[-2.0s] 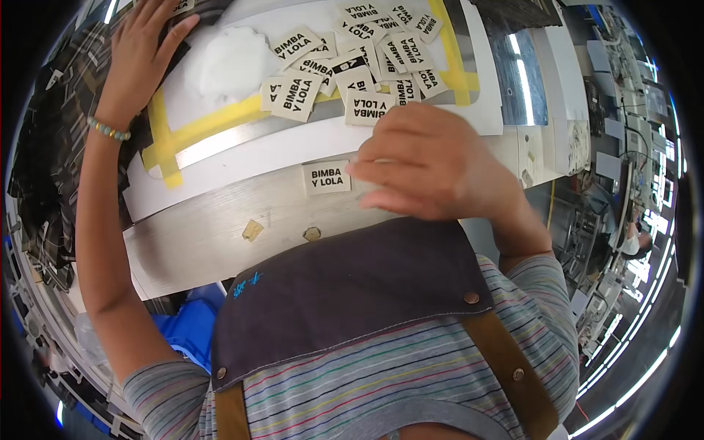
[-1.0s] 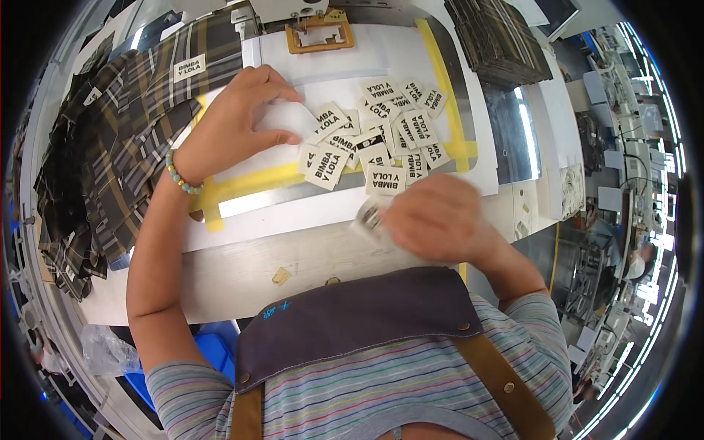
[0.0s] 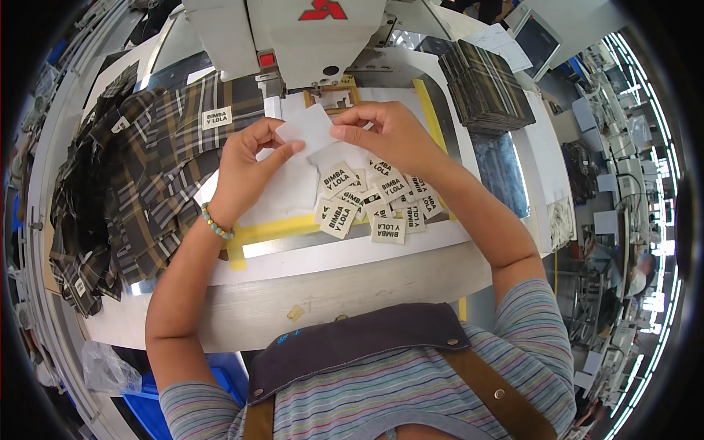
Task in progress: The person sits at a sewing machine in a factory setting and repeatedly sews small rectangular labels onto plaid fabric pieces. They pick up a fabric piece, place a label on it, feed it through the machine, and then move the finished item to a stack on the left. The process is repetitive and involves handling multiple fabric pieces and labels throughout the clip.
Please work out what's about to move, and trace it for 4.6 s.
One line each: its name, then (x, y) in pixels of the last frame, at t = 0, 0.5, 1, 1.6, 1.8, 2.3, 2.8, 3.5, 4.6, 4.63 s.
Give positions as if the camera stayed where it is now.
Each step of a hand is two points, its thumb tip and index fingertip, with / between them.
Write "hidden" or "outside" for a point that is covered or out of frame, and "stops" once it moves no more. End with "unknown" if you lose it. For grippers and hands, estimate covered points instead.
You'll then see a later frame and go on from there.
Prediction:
white backing sheet: (307, 130) (344, 133) (346, 112) (340, 102) stops
plaid fabric piece: (489, 81) (489, 81) (489, 81) (489, 81) (489, 81) (489, 81) (489, 78) (484, 69) (409, 83) (407, 84)
left hand: (300, 147)/(296, 140) (308, 168)/(313, 141) (326, 168)/(326, 129) (324, 170)/(324, 128) (337, 172)/(331, 124) (335, 167)/(331, 119) (260, 163)/(256, 125) (290, 170)/(298, 138) (379, 137)/(396, 115) (380, 134)/(395, 113)
right hand: (332, 134)/(332, 130) (364, 126)/(365, 125) (362, 97)/(359, 94) (344, 150)/(343, 117) (345, 150)/(343, 119) (387, 120)/(387, 103) (505, 110)/(500, 100) (507, 93)/(509, 94) (400, 122)/(399, 115) (399, 125)/(398, 117)

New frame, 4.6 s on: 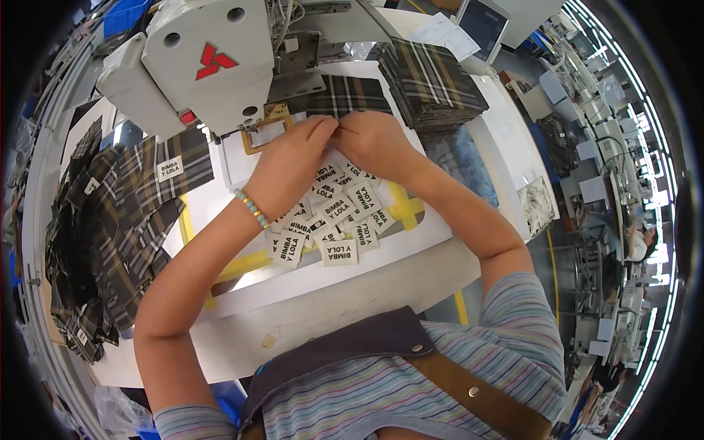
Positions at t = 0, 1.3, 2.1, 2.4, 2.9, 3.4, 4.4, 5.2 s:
plaid fabric piece: (347, 98) (351, 122) (342, 126) (340, 123) (308, 122) (273, 142) (269, 147) (267, 146)
left hand: (320, 157)/(331, 133) (296, 172)/(307, 158) (283, 172)/(293, 165) (280, 173)/(286, 165) (270, 174)/(276, 161) (229, 185)/(234, 170) (236, 207)/(235, 183) (238, 209)/(238, 183)
right hand: (342, 142)/(339, 135) (376, 161)/(372, 153) (365, 155)/(357, 150) (361, 151)/(355, 148) (334, 146)/(331, 144) (341, 142)/(322, 135) (340, 165)/(320, 147) (340, 166)/(320, 148)

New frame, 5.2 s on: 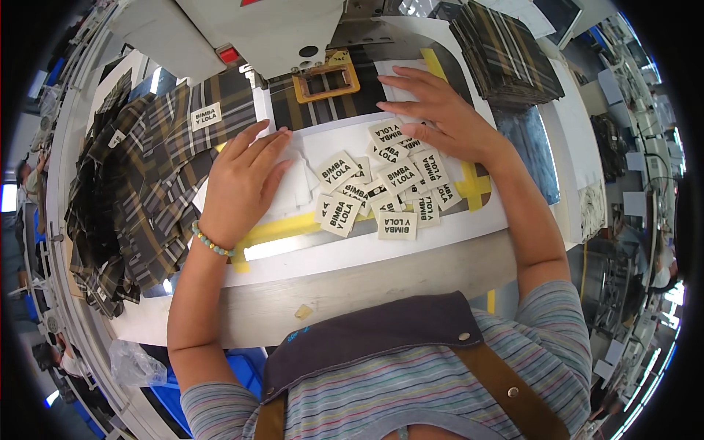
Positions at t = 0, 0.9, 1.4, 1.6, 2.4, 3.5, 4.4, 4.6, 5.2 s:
cream BIMBA Y LOLA label: (387, 134) (390, 127) (351, 127) (347, 137) (346, 86) (328, 87) (322, 87) (321, 88) (318, 78)
left hand: (283, 163)/(286, 134) (283, 156)/(287, 132) (345, 135)/(343, 137) (345, 142)/(335, 141) (297, 114)/(296, 104) (315, 131)/(316, 96) (296, 132)/(291, 102) (294, 133)/(293, 105) (286, 132)/(286, 103)
right hand: (405, 128)/(384, 105) (396, 127)/(394, 117) (374, 127)/(373, 120) (367, 127)/(363, 118) (358, 81)/(358, 78) (363, 93)/(349, 90) (348, 96)/(321, 95) (348, 93)/(322, 95) (348, 83)/(319, 83)

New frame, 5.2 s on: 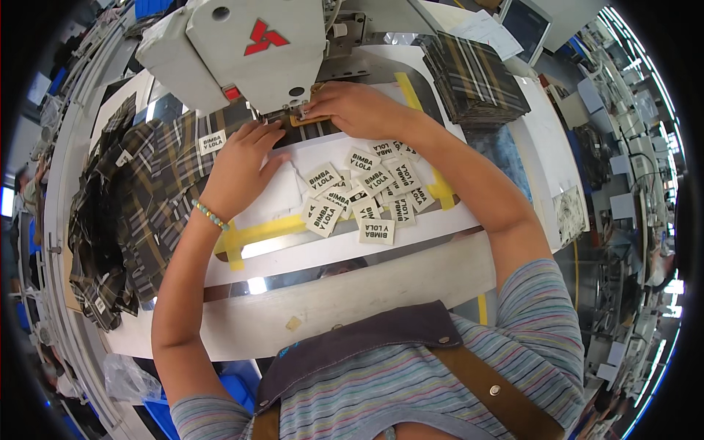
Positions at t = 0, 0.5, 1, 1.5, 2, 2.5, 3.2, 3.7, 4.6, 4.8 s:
cream BIMBA Y LOLA label: (307, 111) (316, 110) (304, 118) (302, 120) (302, 120) (298, 112) (298, 112) (312, 116) (221, 140) hidden
plaid fabric piece: (308, 123) (317, 116) (306, 123) (299, 126) (300, 127) (296, 115) (299, 121) (308, 121) (227, 135) (222, 130)
left hand: (280, 158)/(280, 133) (272, 160)/(273, 135) (287, 156)/(290, 129) (295, 151)/(300, 127) (291, 149)/(299, 126) (271, 138)/(278, 117) (257, 152)/(250, 131) (273, 142)/(264, 136) (192, 149)/(203, 124) (239, 149)/(230, 120)
right hand: (332, 115)/(308, 115) (385, 103)/(365, 98) (408, 91)/(394, 84) (403, 93)/(389, 87) (402, 94)/(388, 88) (392, 102)/(378, 95) (354, 129)/(346, 122) (357, 132)/(356, 121) (377, 150)/(377, 142) (342, 176)/(341, 169)

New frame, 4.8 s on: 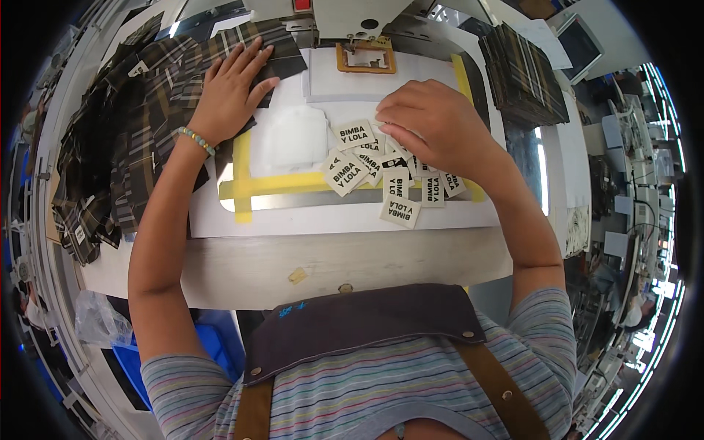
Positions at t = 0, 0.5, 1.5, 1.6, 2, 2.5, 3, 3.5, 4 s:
white backing sheet: (297, 136) (291, 144) (370, 66) stops
left hand: (268, 79)/(265, 48) (257, 74)/(252, 47) (360, 126)/(362, 89) (357, 125)/(357, 87) (358, 124)/(358, 86) (369, 125)/(361, 75) (341, 123)/(345, 83) (357, 120)/(376, 90) (398, 142)/(420, 119)
right hand: (387, 129)/(387, 123) (305, 133)/(312, 127) (406, 72)/(399, 67) (409, 84)/(400, 73) (385, 112)/(377, 81) (388, 109)/(379, 81) (502, 89)/(505, 76) (524, 65)/(524, 68) (508, 81)/(518, 73)

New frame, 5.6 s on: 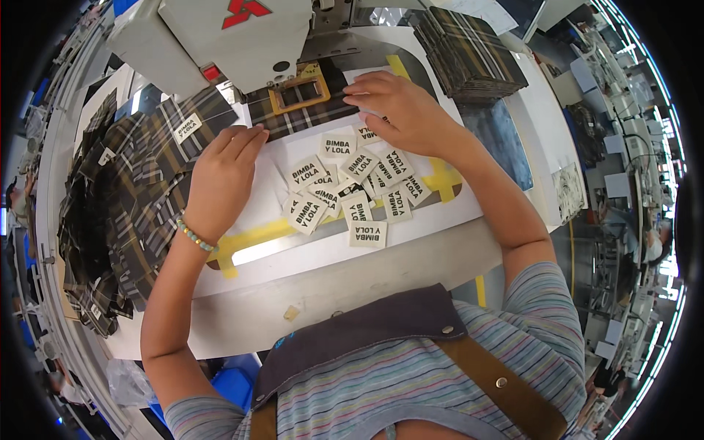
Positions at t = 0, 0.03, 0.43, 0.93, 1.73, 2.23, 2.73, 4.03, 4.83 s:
cream BIMBA Y LOLA label: (338, 146) (338, 146) (338, 146) (338, 146) (326, 135) (311, 96) (303, 99) (296, 100) (297, 100)
left hand: (253, 157)/(264, 136) (255, 159)/(265, 137) (254, 167)/(260, 139) (257, 170)/(263, 143) (298, 158)/(299, 134) (279, 134)/(281, 118) (290, 143)/(292, 106) (268, 139)/(268, 107) (270, 138)/(270, 108)
right hand: (364, 118)/(351, 104) (364, 120)/(352, 105) (372, 119)/(353, 103) (372, 125)/(357, 114) (341, 140)/(345, 130) (319, 87)/(313, 83) (315, 90)/(304, 86) (323, 109)/(298, 106) (323, 111)/(297, 108)

